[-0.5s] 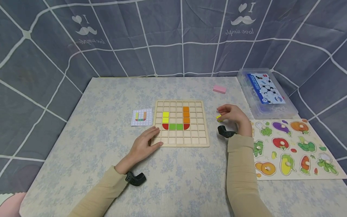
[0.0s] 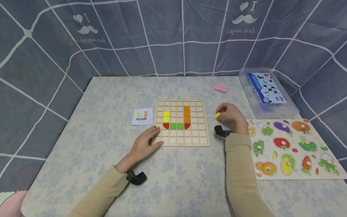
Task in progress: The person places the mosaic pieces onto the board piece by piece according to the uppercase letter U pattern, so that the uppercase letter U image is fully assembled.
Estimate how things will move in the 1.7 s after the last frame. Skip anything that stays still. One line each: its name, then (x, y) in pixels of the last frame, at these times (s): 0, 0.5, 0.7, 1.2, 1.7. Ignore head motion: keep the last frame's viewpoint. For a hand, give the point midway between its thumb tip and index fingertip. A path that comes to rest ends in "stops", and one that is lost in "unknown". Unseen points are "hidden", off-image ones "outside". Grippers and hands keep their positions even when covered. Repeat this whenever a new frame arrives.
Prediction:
yellow square mosaic tile: (217, 115) (195, 108) (180, 104) (167, 106) (167, 109)
right hand: (216, 115) (193, 107) (179, 103) (165, 103) (164, 105)

